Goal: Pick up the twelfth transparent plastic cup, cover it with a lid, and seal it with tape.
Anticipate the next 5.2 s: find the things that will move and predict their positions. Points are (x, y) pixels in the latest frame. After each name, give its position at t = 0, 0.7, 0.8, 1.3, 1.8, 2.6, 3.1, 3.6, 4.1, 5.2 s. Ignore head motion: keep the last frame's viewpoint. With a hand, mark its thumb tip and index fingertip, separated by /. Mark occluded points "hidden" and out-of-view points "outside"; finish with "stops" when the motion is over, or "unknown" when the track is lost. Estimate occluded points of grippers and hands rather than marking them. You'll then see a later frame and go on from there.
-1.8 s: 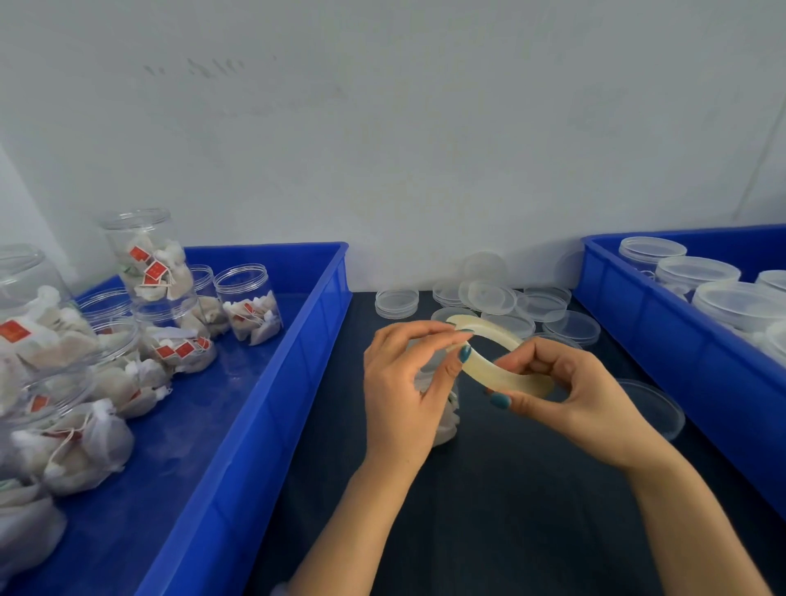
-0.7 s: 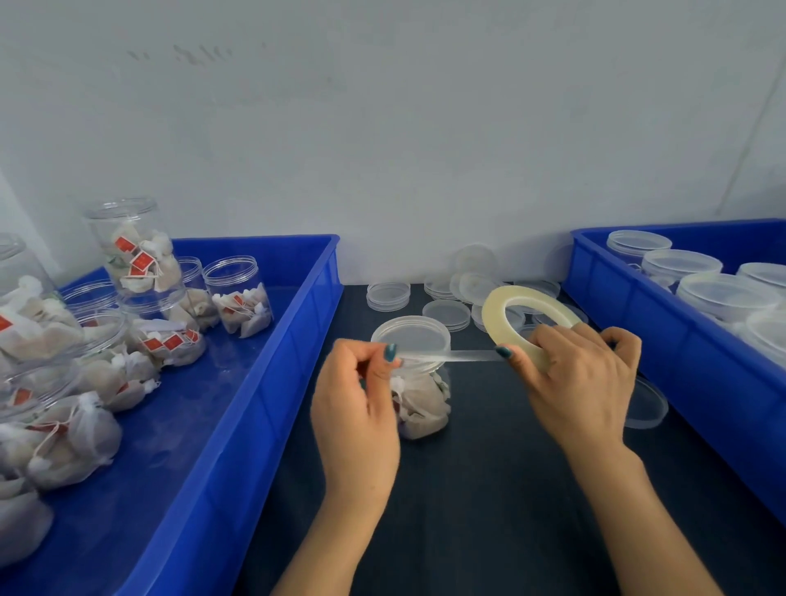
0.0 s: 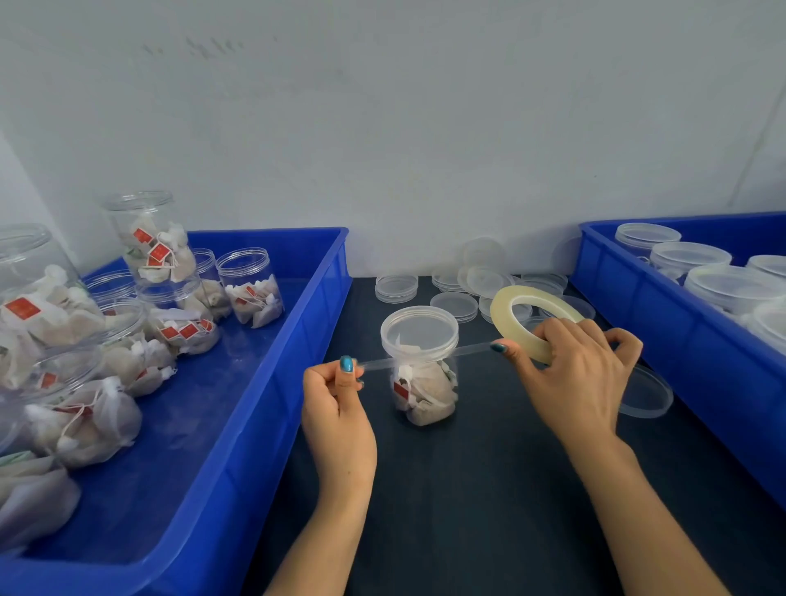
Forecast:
roll of clear yellowish tape: (538, 323) (516, 327) (514, 329) (513, 331) (495, 336) (504, 360) (501, 372) (490, 367) (502, 351) (496, 347)
lidded clear plastic cup of tea bags: (422, 369) (422, 369) (422, 369) (426, 367) (427, 389) (417, 395) (412, 397) (418, 371) (421, 387) (427, 389)
left hand: (342, 358)/(352, 369) (373, 333)/(377, 329) (365, 332)/(373, 323) (465, 361)/(412, 316) (431, 346)/(438, 331) unknown
right hand: (502, 332)/(539, 350) (493, 328)/(520, 353) (491, 328)/(519, 354) (499, 326)/(518, 356) (487, 333)/(498, 364) (476, 340)/(486, 370) (469, 372)/(504, 387) (461, 369)/(485, 378) (491, 344)/(495, 365) (480, 353)/(495, 360)

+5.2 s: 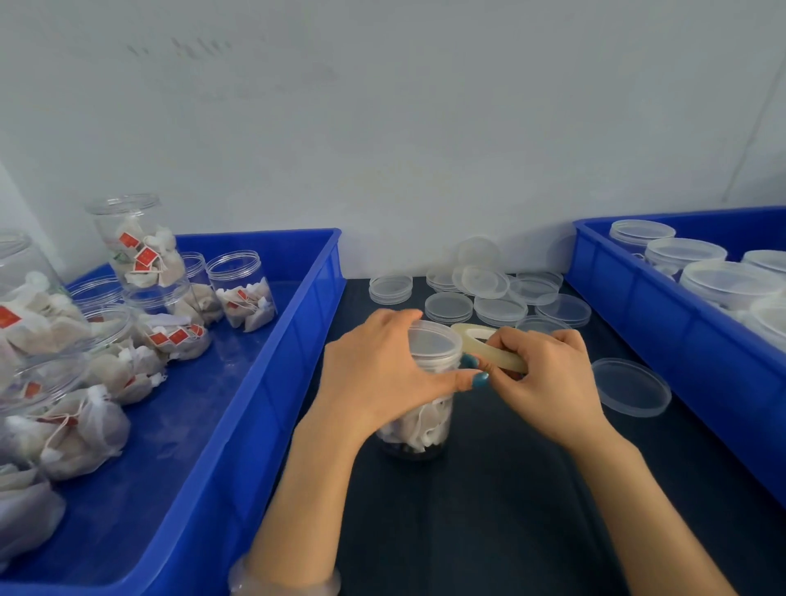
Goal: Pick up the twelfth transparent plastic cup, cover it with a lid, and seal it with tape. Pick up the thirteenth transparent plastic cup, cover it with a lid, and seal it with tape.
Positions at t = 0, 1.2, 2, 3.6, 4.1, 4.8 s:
roll of clear yellowish tape: (491, 348) (521, 305) (492, 369) (491, 381) stops
lidded clear plastic cup of tea bags: (420, 393) (442, 380) (446, 395) outside stops
left hand: (488, 380)/(423, 306) (482, 356)/(446, 314) (480, 358)/(448, 318) (440, 380)/(458, 368) (443, 386)/(457, 376) (272, 193)/(251, 153)
right hand: (475, 354)/(490, 361) (506, 305)/(512, 316) (475, 402)/(456, 375) unknown

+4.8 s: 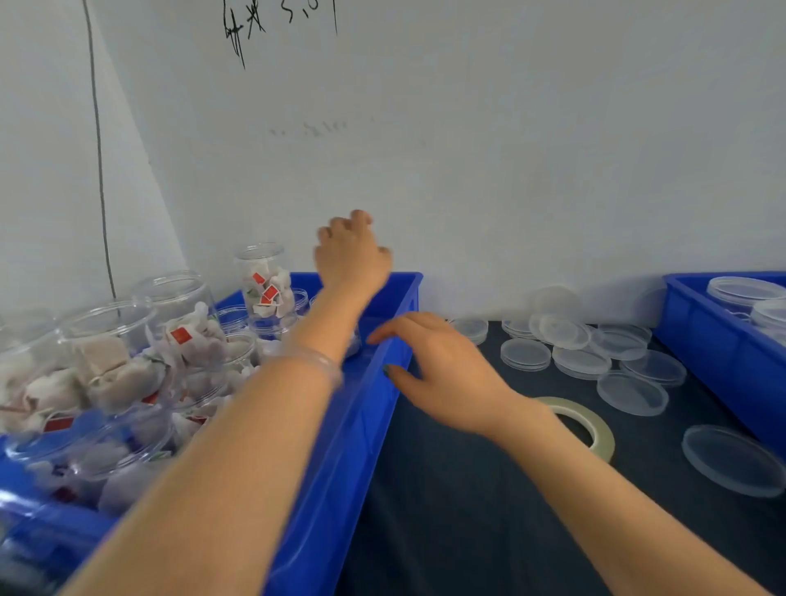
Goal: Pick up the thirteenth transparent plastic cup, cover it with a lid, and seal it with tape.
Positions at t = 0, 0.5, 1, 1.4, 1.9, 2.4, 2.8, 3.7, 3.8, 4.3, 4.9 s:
clear plastic cup of tea bags: (265, 283) (265, 284) (318, 294) (488, 408) (501, 431) (540, 413) (539, 409) (541, 423) (541, 422) (552, 429) (551, 422)
round translucent plastic lid: (526, 354) (526, 354) (526, 354) (526, 354) (526, 354) (526, 354) (520, 366) (545, 378) (545, 381) (530, 375) (518, 363)
left hand: (378, 248)/(364, 216) (259, 281)/(248, 261) (308, 276)/(304, 266) (496, 372)/(484, 374) (489, 356)/(493, 355) (514, 375)/(524, 366) (519, 363)/(518, 383) (568, 401)/(564, 353) (575, 415)/(571, 361) (549, 378)/(545, 361) (517, 366)/(517, 337)
right hand: (388, 366)/(370, 335) (292, 337)/(290, 273) (295, 327)/(318, 269) (446, 425)/(506, 347) (476, 465)/(515, 379) (511, 444)/(555, 360) (516, 446)/(544, 367) (515, 452)/(553, 393) (516, 451)/(553, 394) (539, 437)/(528, 396) (568, 393)/(536, 402)

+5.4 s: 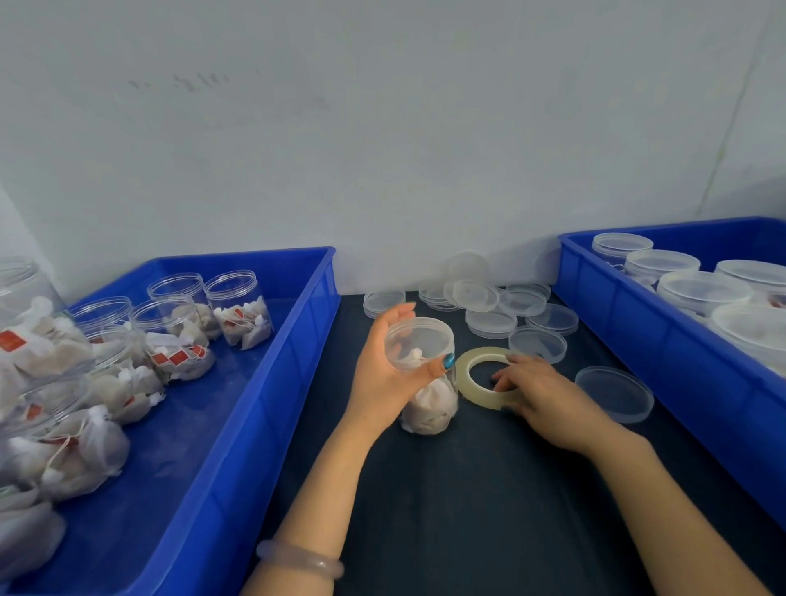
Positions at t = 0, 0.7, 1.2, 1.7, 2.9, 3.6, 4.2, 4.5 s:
roll of clear yellowish tape: (490, 377) (475, 323) (474, 323) (494, 319) (532, 319) (517, 315) (510, 314) (511, 322)
left hand: (452, 361)/(418, 307) (453, 342)/(442, 295) (449, 329)/(441, 323) (453, 328)/(447, 328) (366, 374)/(353, 384) (370, 355)/(363, 359) (437, 340)/(396, 313) (439, 356)/(408, 323)
right hand: (507, 403)/(493, 391) (501, 334)/(480, 338) (477, 345)/(469, 346) (481, 341)/(487, 340) (489, 343)/(531, 355) (476, 335)/(513, 348) (468, 337)/(508, 348) (478, 335)/(511, 349)

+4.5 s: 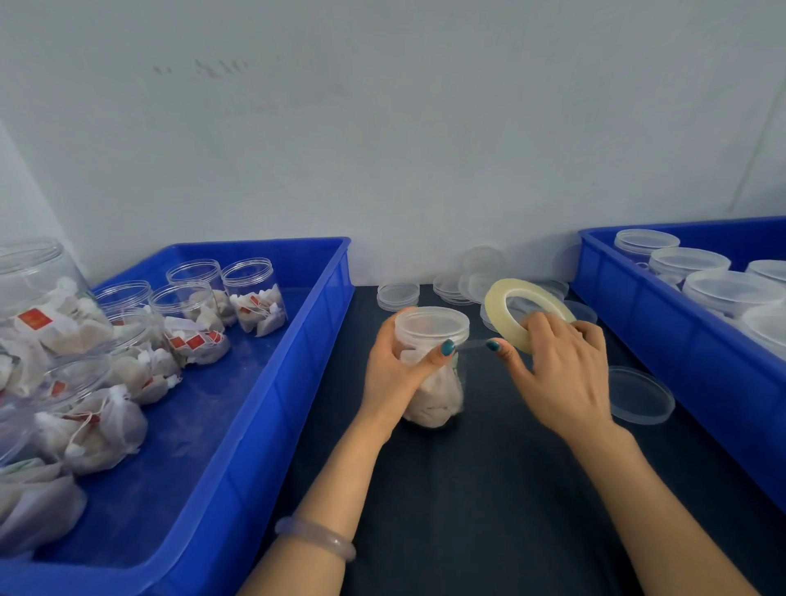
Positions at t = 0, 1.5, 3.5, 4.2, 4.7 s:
roll of clear yellowish tape: (529, 317) (506, 334) (511, 371) (495, 333) (515, 340)
clear plastic cup of tea bags: (431, 369) (434, 394) (432, 423) (456, 399) (457, 404)
round translucent plastic lid: (432, 326) (446, 336) (443, 358) (468, 356) (475, 358)
left hand: (455, 349)/(423, 315) (408, 321)/(454, 335) (423, 353)/(475, 364) (521, 383)/(465, 325) (508, 372)/(482, 334)
right hand: (495, 329)/(527, 345) (499, 342)/(512, 359) (486, 356)/(486, 370) (505, 342)/(506, 362) (502, 344)/(526, 367)

